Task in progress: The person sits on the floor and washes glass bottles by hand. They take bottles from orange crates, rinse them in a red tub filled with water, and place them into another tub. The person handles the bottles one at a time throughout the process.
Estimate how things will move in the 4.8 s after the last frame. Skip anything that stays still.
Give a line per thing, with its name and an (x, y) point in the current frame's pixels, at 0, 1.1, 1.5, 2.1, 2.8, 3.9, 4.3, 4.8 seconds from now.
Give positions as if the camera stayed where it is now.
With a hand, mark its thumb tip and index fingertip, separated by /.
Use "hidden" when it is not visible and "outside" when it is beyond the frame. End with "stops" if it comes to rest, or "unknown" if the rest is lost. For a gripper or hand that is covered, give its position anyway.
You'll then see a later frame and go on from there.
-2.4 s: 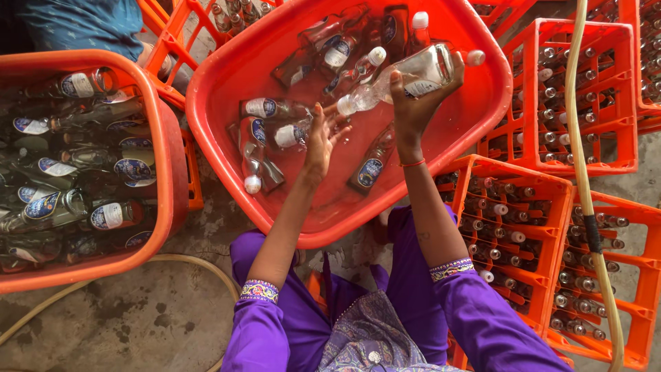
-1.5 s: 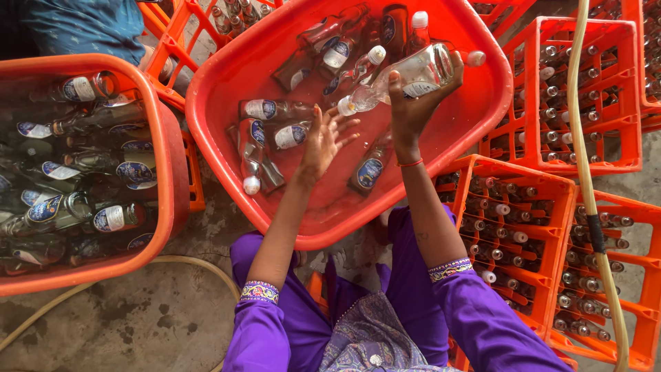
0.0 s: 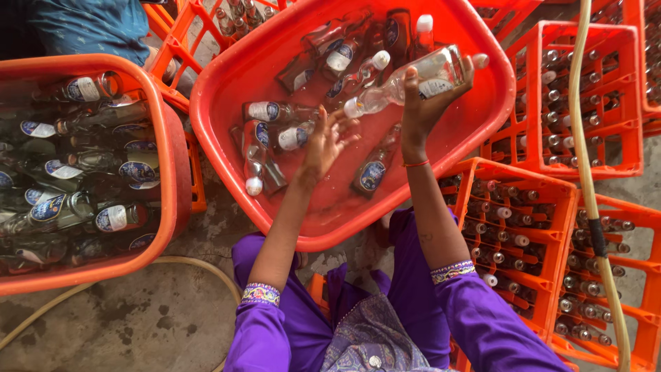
clear glass bottle with white cap: (409, 82) (408, 85) (414, 82) (409, 84) (411, 82) (418, 79) (420, 82) (436, 103)
left hand: (316, 109)/(348, 110) (325, 112)/(353, 109) (322, 113)/(348, 109) (324, 113)/(352, 108) (327, 113)/(352, 109) (332, 111)/(360, 107) (331, 112)/(354, 106) (353, 117)/(378, 118)
right hand: (409, 68)/(467, 56) (409, 71)/(465, 59) (414, 72)/(470, 62) (409, 70)/(465, 57) (411, 72)/(467, 59) (416, 70)/(475, 56) (421, 70)/(479, 58) (451, 84)/(500, 85)

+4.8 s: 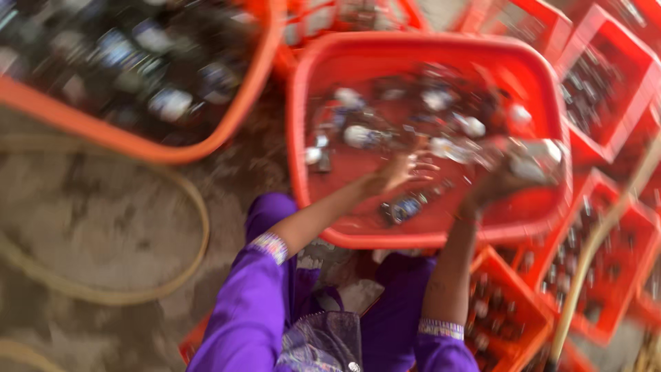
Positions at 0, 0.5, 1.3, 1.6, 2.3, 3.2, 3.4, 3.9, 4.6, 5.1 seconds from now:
clear glass bottle with white cap: (501, 157) (512, 148) (519, 149) (517, 149) (524, 152) (515, 147) (517, 140) (519, 143) (514, 145) (523, 146)
left hand: (416, 140)/(433, 150) (417, 137)/(435, 141) (425, 136)/(443, 136) (427, 129)/(446, 141) (429, 135)/(447, 132) (435, 142)/(450, 131) (432, 131)/(440, 129) (432, 135)/(444, 134) (436, 132)/(449, 131) (441, 142)/(447, 130)
right hand: (524, 147)/(566, 164) (530, 139)/(574, 166) (535, 138)/(592, 165) (529, 136)/(589, 161) (548, 149)/(594, 172) (538, 136)/(574, 151) (547, 128)/(590, 154) (542, 135)/(588, 160) (533, 133)/(583, 152) (550, 140)/(596, 164)

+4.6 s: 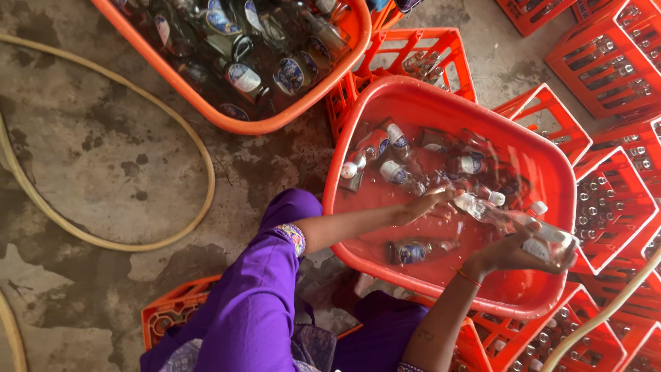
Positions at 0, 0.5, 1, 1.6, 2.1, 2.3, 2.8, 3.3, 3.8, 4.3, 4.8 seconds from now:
clear glass bottle with white cap: (519, 228) (521, 232) (523, 237) (520, 237) (519, 239) (522, 242) (498, 225) (524, 245) (528, 244) (565, 370) outside
left hand: (455, 193)/(461, 196) (459, 203)/(461, 195) (458, 199)/(463, 197) (456, 197)/(467, 201) (456, 199)/(464, 202) (452, 197)/(460, 198) (451, 201)/(451, 214) (453, 193)/(460, 206) (439, 213)/(435, 209) (415, 203)/(415, 199) (382, 152)/(378, 149)
right hand: (538, 224)/(574, 254) (547, 235)/(575, 267) (542, 232)/(577, 262) (544, 236)/(571, 259) (538, 234)/(569, 262) (534, 235)/(574, 269) (485, 209)/(549, 233) (543, 251)/(564, 275) (548, 248)/(565, 275) (538, 276)/(561, 289) outside/(479, 370)

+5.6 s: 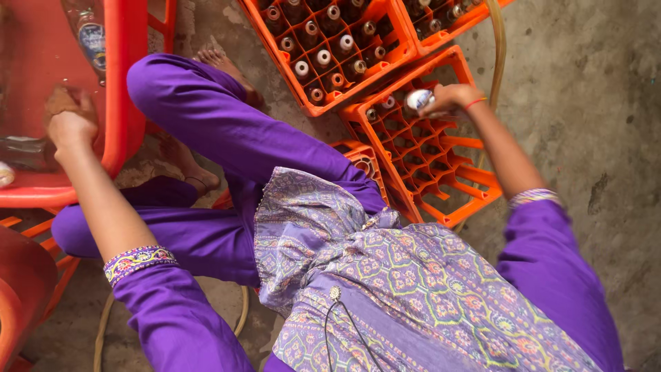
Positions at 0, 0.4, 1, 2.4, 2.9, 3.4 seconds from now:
glass bottle with blue label: (91, 39) (91, 39) (116, 47) outside outside outside
left hand: (83, 94)/(74, 95) (94, 74)/(85, 73) (147, 17)/(110, 5) outside outside outside
right hand: (419, 118)/(433, 103) (402, 100)/(414, 89) (402, 131)/(418, 115) outside outside outside

